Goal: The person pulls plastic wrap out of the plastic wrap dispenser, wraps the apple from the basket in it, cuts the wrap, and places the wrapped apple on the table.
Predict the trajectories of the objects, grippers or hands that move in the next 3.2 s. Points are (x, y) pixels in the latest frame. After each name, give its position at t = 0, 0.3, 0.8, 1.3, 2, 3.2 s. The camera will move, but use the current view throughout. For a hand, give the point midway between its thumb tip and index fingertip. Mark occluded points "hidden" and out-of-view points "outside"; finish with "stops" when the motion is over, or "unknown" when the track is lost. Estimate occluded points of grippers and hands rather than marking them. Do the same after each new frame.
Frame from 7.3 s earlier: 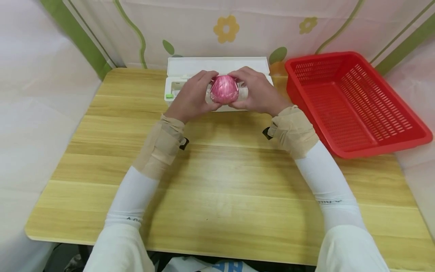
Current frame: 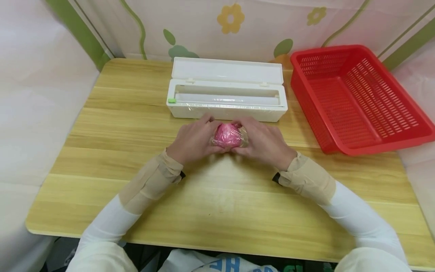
pink apple: (228, 136) (228, 133) (227, 128) (227, 125) (231, 127) (227, 128)
clear plastic wrap sheet: (229, 134) (229, 132) (229, 127) (228, 124) (238, 123) (227, 125)
left hand: (224, 139) (225, 136) (234, 128) (224, 125) (233, 124) (182, 99)
right hand: (232, 137) (231, 134) (231, 129) (231, 125) (240, 123) (245, 110)

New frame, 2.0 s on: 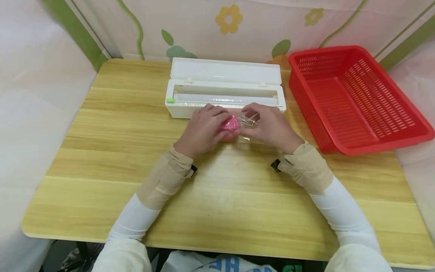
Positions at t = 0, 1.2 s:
clear plastic wrap sheet: (237, 123) (225, 125)
left hand: (232, 124) (181, 99)
right hand: (238, 123) (244, 110)

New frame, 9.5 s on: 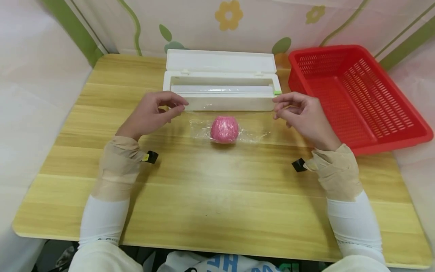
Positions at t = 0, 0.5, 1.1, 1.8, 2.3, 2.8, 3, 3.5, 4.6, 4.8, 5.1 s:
pink apple: (224, 130) (225, 143) (225, 143) (225, 143) (225, 143) (225, 143) (225, 142) (223, 140) (214, 112) (217, 111) (221, 114)
clear plastic wrap sheet: (228, 125) (227, 140) (226, 143) (225, 143) (226, 142) (227, 142) (237, 142) (235, 139) (231, 110) (234, 109) (237, 111)
left hand: (184, 106) (180, 138) (179, 157) (181, 156) (183, 151) (201, 145) (226, 142) (222, 143) (211, 114) (215, 114) (219, 116)
right hand: (276, 105) (280, 137) (276, 163) (267, 163) (265, 156) (267, 157) (267, 156) (270, 153) (268, 91) (264, 89) (265, 91)

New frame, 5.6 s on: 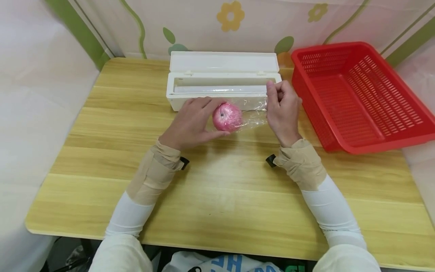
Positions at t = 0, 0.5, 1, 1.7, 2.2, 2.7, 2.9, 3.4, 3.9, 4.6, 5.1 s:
pink apple: (228, 118) (231, 122) (233, 119) (239, 127) (246, 129) (249, 131) (250, 132) (251, 134) (249, 133) (248, 123) (245, 112)
clear plastic wrap sheet: (243, 114) (246, 117) (246, 115) (251, 121) (256, 122) (257, 123) (257, 126) (255, 130) (252, 128) (241, 109) (247, 97)
left hand: (227, 119) (232, 123) (232, 120) (238, 127) (245, 129) (246, 132) (247, 133) (248, 135) (249, 132) (241, 115) (244, 112)
right hand: (271, 87) (268, 86) (271, 85) (264, 91) (272, 84) (271, 85) (265, 89) (255, 99) (248, 104) (249, 99) (261, 93)

